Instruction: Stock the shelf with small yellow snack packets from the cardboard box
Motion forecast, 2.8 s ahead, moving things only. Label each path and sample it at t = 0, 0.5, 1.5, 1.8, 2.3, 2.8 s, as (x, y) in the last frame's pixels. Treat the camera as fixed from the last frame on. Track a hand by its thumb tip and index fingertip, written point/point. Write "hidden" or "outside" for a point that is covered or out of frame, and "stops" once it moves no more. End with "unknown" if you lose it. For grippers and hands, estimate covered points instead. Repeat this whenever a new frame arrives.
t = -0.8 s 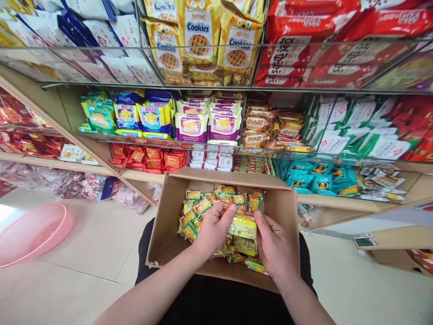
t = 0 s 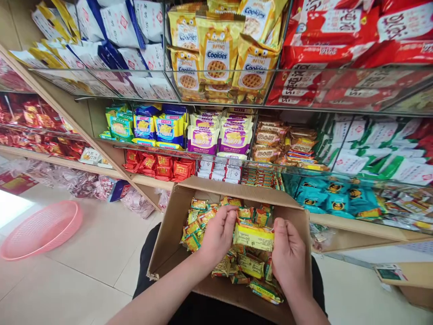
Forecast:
open cardboard box: (231, 248) (231, 248) (223, 247) (224, 243) (225, 246) (224, 247)
small yellow snack packet: (254, 237) (248, 230) (310, 200) (291, 194) hidden hidden
left hand: (235, 213)/(239, 210) (247, 226)/(244, 209) (241, 204)/(254, 200) (239, 204)/(252, 199) (240, 204)/(249, 200) (241, 205)/(247, 202)
right hand: (277, 221)/(270, 232) (259, 250)/(260, 248) (318, 203)/(323, 203) (296, 193)/(297, 188) (284, 187)/(282, 186) (281, 182)/(278, 182)

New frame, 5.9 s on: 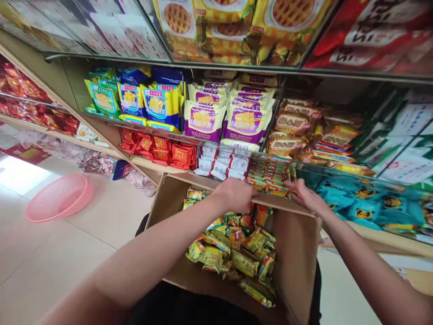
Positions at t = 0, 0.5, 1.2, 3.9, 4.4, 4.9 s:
open cardboard box: (231, 251) (227, 250) (227, 250) (231, 220) (231, 227) (225, 251)
left hand: (249, 206)/(253, 201) (248, 224)/(265, 214) (218, 225)/(224, 233) (228, 188)/(216, 192) (229, 185)/(217, 188) (230, 186)/(219, 187)
right hand: (299, 181)/(286, 185) (223, 231)/(223, 225) (241, 238)/(240, 251) unknown

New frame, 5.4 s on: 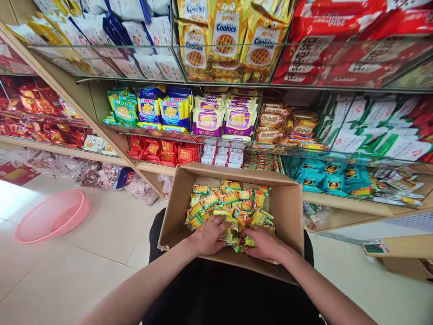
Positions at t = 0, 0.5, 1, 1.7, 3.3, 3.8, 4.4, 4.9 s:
open cardboard box: (233, 219) (233, 219) (233, 219) (233, 219) (238, 221) (244, 215) (238, 216) (233, 223)
left hand: (223, 247)/(232, 225) (253, 227)/(255, 226) (242, 217)/(237, 214) (244, 204)/(242, 213) (225, 180)/(225, 173) (225, 179)/(226, 172) (226, 178)/(222, 174) (223, 184)/(224, 174)
right hand: (248, 252)/(242, 239) (256, 215)/(254, 211) (263, 208)/(260, 208) (258, 231)/(256, 227) unknown

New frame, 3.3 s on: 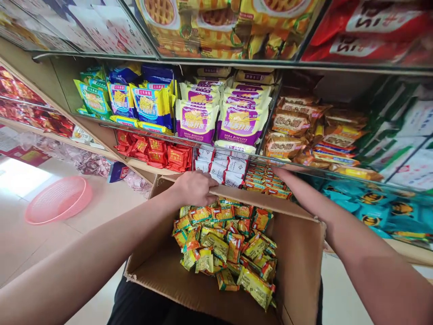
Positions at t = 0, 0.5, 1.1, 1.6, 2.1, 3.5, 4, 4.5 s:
open cardboard box: (229, 253) (236, 248) (228, 249) (220, 261) (215, 274) (226, 254) (234, 239) (227, 249)
small yellow snack packet: hidden hidden hidden (226, 208) (211, 252) hidden hidden hidden
left hand: (217, 198)/(219, 187) (217, 197)/(221, 185) (218, 196)/(216, 188) (212, 207)/(217, 190) (201, 235)/(201, 239) (227, 201)/(221, 190) (225, 199)/(223, 188) (225, 198)/(220, 188)

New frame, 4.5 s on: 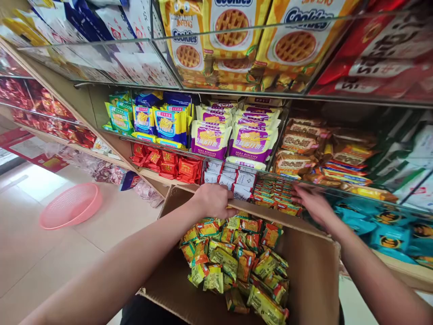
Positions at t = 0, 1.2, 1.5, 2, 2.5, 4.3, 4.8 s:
open cardboard box: (240, 266) (231, 285) (231, 285) (231, 285) (231, 285) (243, 269) (239, 272)
small yellow snack packet: hidden (255, 272) (245, 280) (243, 285) (249, 290) hidden hidden
left hand: (237, 212)/(231, 202) (219, 258)/(224, 243) (243, 268)/(242, 266) (225, 258)/(239, 256) (252, 306)/(253, 287) (236, 213)/(237, 201) (238, 219)/(234, 204)

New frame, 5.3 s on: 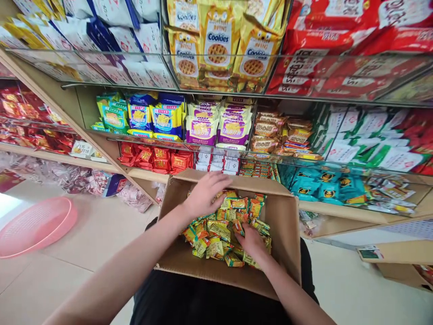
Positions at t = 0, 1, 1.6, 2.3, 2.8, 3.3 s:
open cardboard box: (229, 235) (229, 235) (229, 237) (237, 230) (233, 234) (222, 232)
small yellow snack packet: (238, 227) (243, 222) (287, 180) hidden hidden hidden
left hand: (225, 200)/(234, 184) (231, 206)/(233, 224) (239, 192)/(235, 188) (237, 189)/(234, 185) (239, 189)/(236, 185) (235, 196)/(232, 190)
right hand: (240, 233)/(241, 228) (255, 223)/(250, 221) (291, 182)/(291, 178) (248, 169)/(251, 165) (292, 177)/(288, 180) (251, 259)/(244, 242)

